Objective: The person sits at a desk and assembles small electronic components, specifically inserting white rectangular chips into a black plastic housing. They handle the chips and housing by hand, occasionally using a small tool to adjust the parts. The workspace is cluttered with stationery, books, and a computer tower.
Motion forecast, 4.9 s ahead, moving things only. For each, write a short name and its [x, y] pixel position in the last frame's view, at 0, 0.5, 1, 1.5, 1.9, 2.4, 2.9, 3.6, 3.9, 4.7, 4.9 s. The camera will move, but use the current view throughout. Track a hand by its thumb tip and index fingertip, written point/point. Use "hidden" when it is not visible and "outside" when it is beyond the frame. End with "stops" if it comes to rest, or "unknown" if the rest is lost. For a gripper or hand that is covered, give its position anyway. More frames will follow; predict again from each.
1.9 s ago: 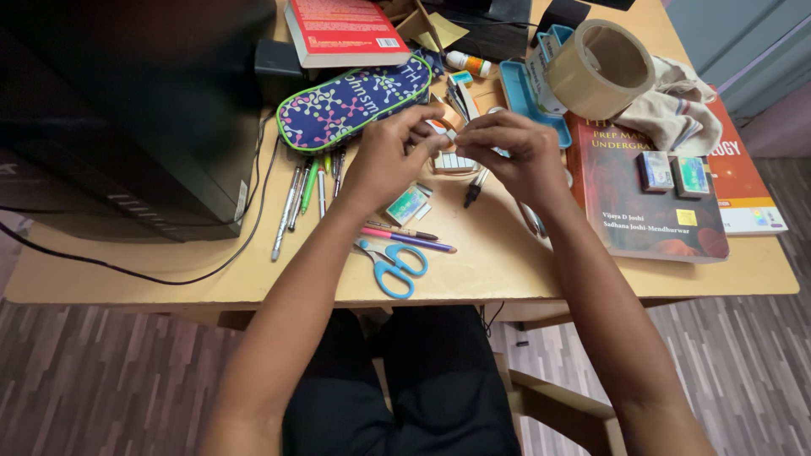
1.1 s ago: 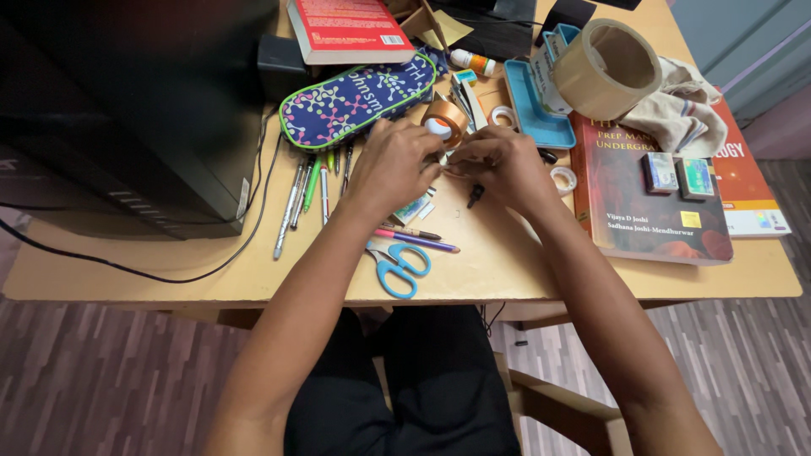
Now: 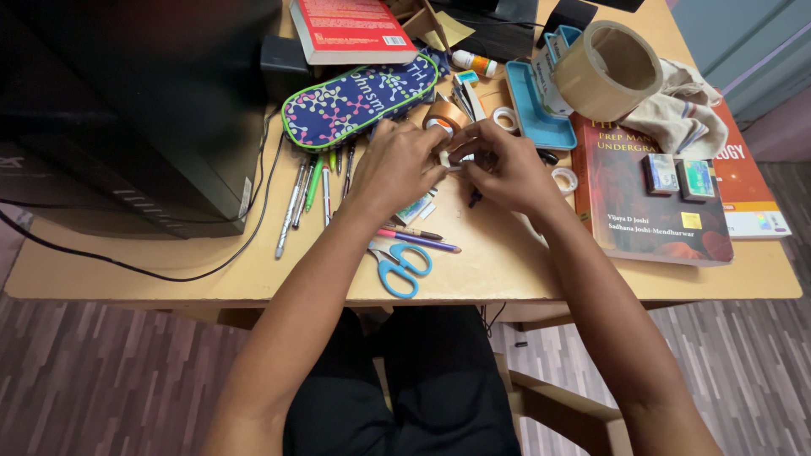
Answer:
left hand: [442, 175]/[439, 139] [440, 150]/[433, 137] [421, 187]/[425, 176] [442, 151]/[439, 143] [446, 131]/[446, 128] [453, 142]/[458, 137] [445, 155]/[444, 137] [444, 173]/[442, 156] [443, 173]/[441, 155] [438, 168]/[439, 140] [440, 167]/[437, 140]
right hand: [468, 168]/[461, 143] [468, 180]/[460, 170] [451, 216]/[445, 204] [473, 143]/[477, 132] [471, 146]/[469, 140] [470, 148]/[467, 139] [469, 163]/[470, 151] [467, 168]/[458, 156] [466, 162]/[458, 149] [493, 158]/[499, 142] [500, 146]/[504, 133]

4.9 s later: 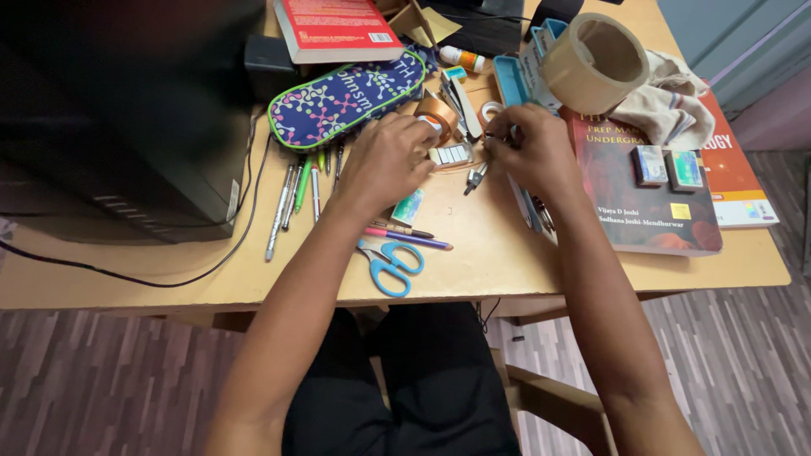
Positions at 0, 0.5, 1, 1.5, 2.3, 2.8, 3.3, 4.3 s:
left hand: [432, 167]/[429, 139] [436, 166]/[433, 149] [443, 167]/[439, 145] [435, 162]/[436, 137] [435, 170]/[438, 150] [437, 170]/[438, 152] [436, 170]/[443, 153] [430, 172]/[431, 158]
right hand: [491, 145]/[495, 131] [472, 184]/[470, 169] [478, 152]/[481, 139] [494, 129]/[494, 121] [457, 156]/[459, 141] [466, 147]/[461, 138] [462, 152]/[462, 140] [473, 188]/[471, 174]

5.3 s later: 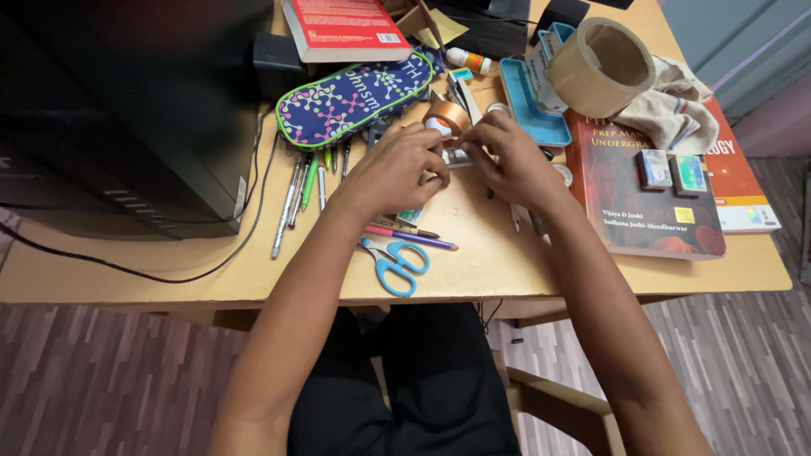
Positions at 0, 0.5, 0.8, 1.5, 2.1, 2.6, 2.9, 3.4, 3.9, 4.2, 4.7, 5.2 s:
small box tray with white strips: [456, 157] [452, 156] [451, 156] [450, 159] [450, 172] [456, 182] [457, 183] [449, 180] stops
left hand: [439, 187]/[441, 184] [438, 186]/[441, 183] [439, 187]/[438, 183] [431, 166]/[430, 150] [435, 186]/[430, 167] [433, 198]/[431, 175] [432, 199]/[431, 173] [432, 197]/[428, 171] [434, 197]/[429, 164] [433, 194]/[426, 172] stops
right hand: [469, 150]/[464, 144] [461, 163]/[468, 152] [461, 166]/[464, 151] [476, 188]/[464, 175] [469, 203]/[458, 194] [484, 190]/[480, 181] [478, 181]/[466, 172] [459, 218]/[450, 210] [472, 183]/[462, 172] [491, 164]/[471, 152] [482, 201]/[478, 182] [477, 195]/[475, 180]

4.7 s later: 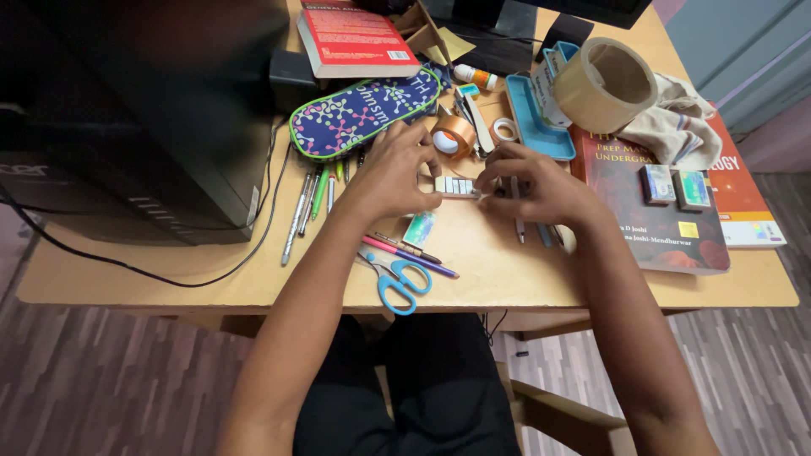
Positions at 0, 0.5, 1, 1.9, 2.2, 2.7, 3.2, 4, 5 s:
small box tray with white strips: [457, 186] [457, 186] [456, 187] [459, 189] [460, 192] [459, 192] [490, 149] stops
green and blue box sleeve: [418, 228] [418, 228] [418, 228] [418, 228] [418, 228] [418, 228] [418, 228] [452, 146] [449, 144]
left hand: [435, 200]/[430, 179] [436, 201]/[431, 179] [435, 202]/[431, 180] [436, 202]/[434, 180] [438, 204]/[436, 182] [437, 203]/[436, 181] [439, 189]/[436, 171] [441, 163]/[447, 130] [441, 158]/[445, 127]
right hand: [488, 209]/[484, 191] [483, 203]/[481, 189] [484, 206]/[478, 189] [487, 185]/[479, 171] [493, 209]/[495, 189] [480, 216]/[475, 187] [508, 166]/[511, 146] [507, 164]/[511, 146] [500, 167]/[500, 142]

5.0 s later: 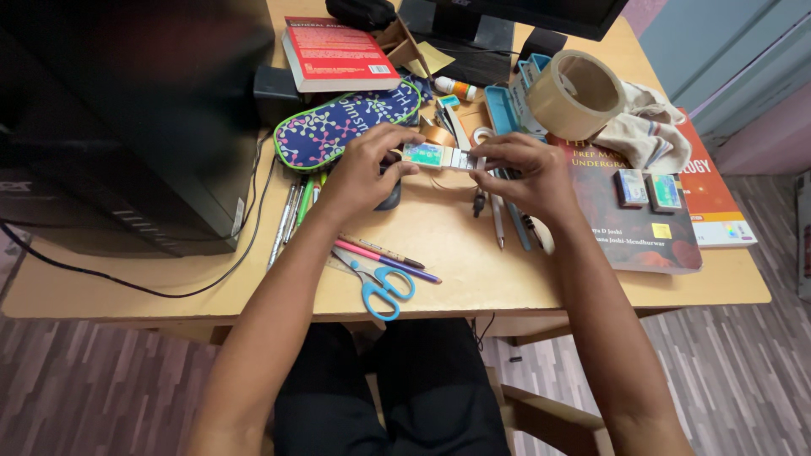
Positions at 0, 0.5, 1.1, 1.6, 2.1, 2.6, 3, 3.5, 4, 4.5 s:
green and blue box sleeve: [424, 155] [428, 155] [443, 169] [444, 167] [455, 161] [550, 161] [603, 192] [621, 192] stops
left hand: [418, 168]/[421, 138] [421, 171]/[422, 142] [435, 182]/[438, 152] [438, 180]/[439, 149] [448, 178]/[444, 129] [452, 185]/[452, 169] [476, 224]/[475, 204] [483, 221]/[482, 202] [421, 189]/[417, 171] [408, 173]/[403, 159]
right hand: [476, 176]/[475, 151] [476, 174]/[478, 155] [469, 183]/[467, 156] [465, 182]/[464, 165] [474, 181]/[475, 158] [554, 179]/[569, 169] [600, 207]/[618, 202] [590, 194]/[607, 185] [503, 189]/[505, 165] [516, 180]/[518, 152]

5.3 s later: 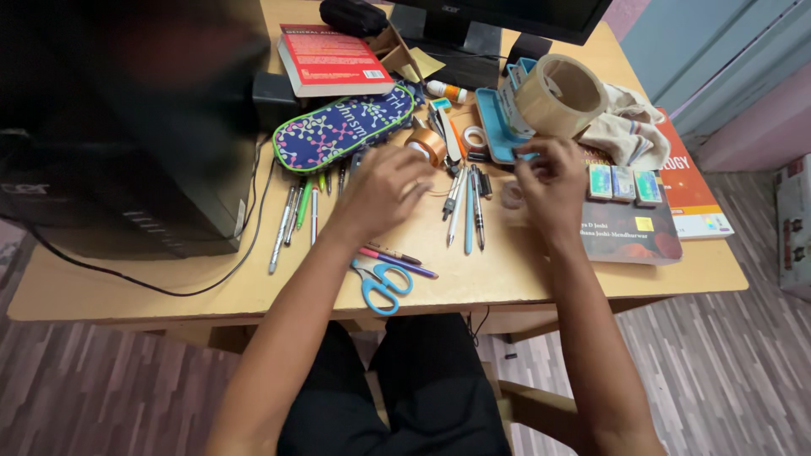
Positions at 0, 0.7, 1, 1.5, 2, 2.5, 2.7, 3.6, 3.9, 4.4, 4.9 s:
fountain pen: [478, 215] [478, 215] [478, 215] [457, 202] [431, 175] [409, 175] [404, 173] [364, 115] stops
black pen cap: [527, 156] [512, 172] [506, 169] [497, 159] [487, 156] [506, 142] [501, 138] [474, 148] [474, 159] stops
large beige tape roll: [563, 94] [563, 94] [563, 94] [563, 94] [563, 94] [563, 94] [563, 94] [563, 94] [563, 94] [527, 123] [530, 120]
metal drawing compass: [452, 195] [456, 179] [455, 178] [456, 176] [442, 180] [429, 183] stops
white pen: [456, 210] [458, 182] [459, 180] [462, 178] [426, 197] stops
light blue pen: [469, 213] [460, 186] [461, 186] [443, 202] [426, 218] stops
left hand: [430, 188]/[431, 173] [444, 217]/[444, 205] [445, 213]/[448, 201] [439, 225]/[457, 221] [438, 182]/[449, 168] [409, 136]/[414, 128] [405, 135]/[411, 125] [368, 115]/[373, 101] stops
right hand: [519, 162]/[522, 151] [552, 157]/[554, 147] [510, 177]/[516, 171] [501, 168]/[500, 152] [491, 172]/[498, 151] [513, 157]/[514, 118] [507, 154]/[506, 117] [494, 178]/[484, 177] [497, 175]/[479, 170] [485, 158]/[483, 133] [520, 140]/[516, 124]

